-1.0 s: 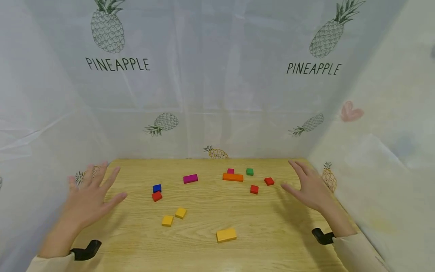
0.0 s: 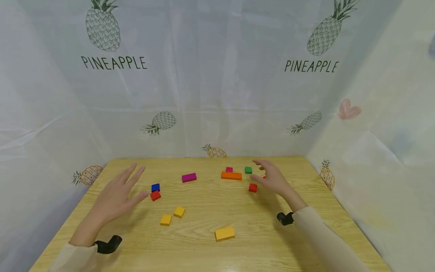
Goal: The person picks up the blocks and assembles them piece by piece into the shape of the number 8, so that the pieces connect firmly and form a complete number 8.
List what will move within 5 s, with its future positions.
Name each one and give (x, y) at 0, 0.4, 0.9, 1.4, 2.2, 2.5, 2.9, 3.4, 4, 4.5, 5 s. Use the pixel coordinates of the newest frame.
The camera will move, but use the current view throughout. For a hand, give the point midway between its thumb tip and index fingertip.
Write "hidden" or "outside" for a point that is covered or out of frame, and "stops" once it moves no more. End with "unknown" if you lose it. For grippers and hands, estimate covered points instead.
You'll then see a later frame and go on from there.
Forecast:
left hand: (144, 182) (149, 182) (151, 184) (153, 185) (153, 188) (153, 192) (154, 196) stops
right hand: (253, 170) (246, 168) (240, 171) (238, 173) (238, 176) stops

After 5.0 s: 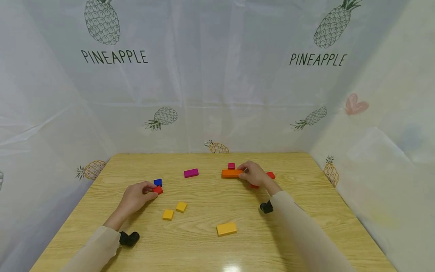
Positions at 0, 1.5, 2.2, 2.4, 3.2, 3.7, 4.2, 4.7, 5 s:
long orange block: (232, 174) (221, 192) stops
small red block: (158, 190) (157, 191) (157, 190) (158, 190) (158, 190) (162, 188) (185, 185) (200, 185) (203, 185)
left hand: (155, 194) (154, 195) (154, 194) (154, 194) (154, 195) (160, 192) (184, 187) (199, 188) (202, 188)
right hand: (240, 175) (228, 193) stops

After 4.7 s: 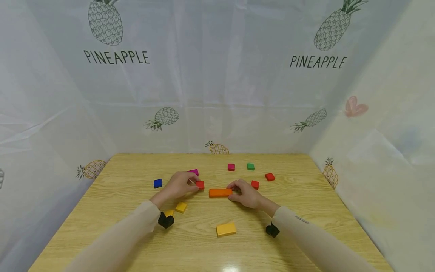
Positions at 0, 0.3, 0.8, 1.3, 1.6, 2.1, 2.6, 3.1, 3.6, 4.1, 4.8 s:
left hand: (199, 188) (203, 188) (205, 188) (205, 188) (205, 189) (205, 189) (204, 185) (197, 174) (183, 169) (164, 175) (157, 186)

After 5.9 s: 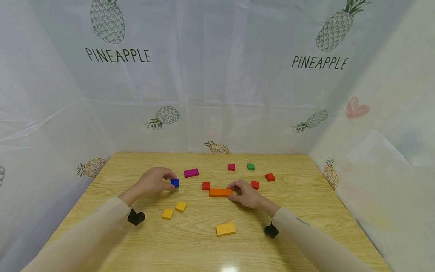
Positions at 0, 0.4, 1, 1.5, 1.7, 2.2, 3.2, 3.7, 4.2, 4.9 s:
small blue block: (175, 183) (189, 188) (202, 198) stops
left hand: (174, 187) (189, 192) (203, 201) stops
right hand: (229, 196) (229, 196) (229, 195) (229, 195) (229, 196) (229, 195) (229, 195) (232, 192) (253, 181) (259, 186)

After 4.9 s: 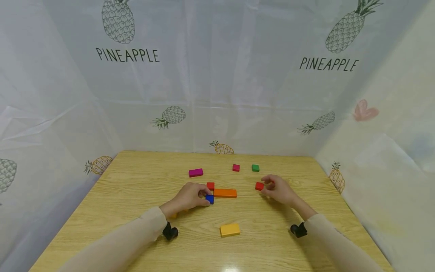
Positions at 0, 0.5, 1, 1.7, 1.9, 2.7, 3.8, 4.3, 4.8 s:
small red block: (259, 186) (260, 186) (259, 186) (249, 185) (245, 185) (240, 186) stops
right hand: (264, 188) (263, 188) (263, 189) (252, 187) (248, 187) (242, 188) stops

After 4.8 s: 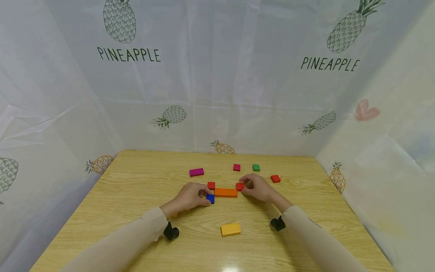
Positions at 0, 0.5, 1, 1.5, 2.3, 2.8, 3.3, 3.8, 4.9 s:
small red block: (275, 178) (275, 178) (275, 178) (275, 178) (275, 180) (270, 181) (260, 188) (249, 198) (241, 201)
right hand: (242, 188) (252, 182) (273, 178) (279, 181) (278, 182) (274, 183) (263, 192) (252, 203) (243, 205)

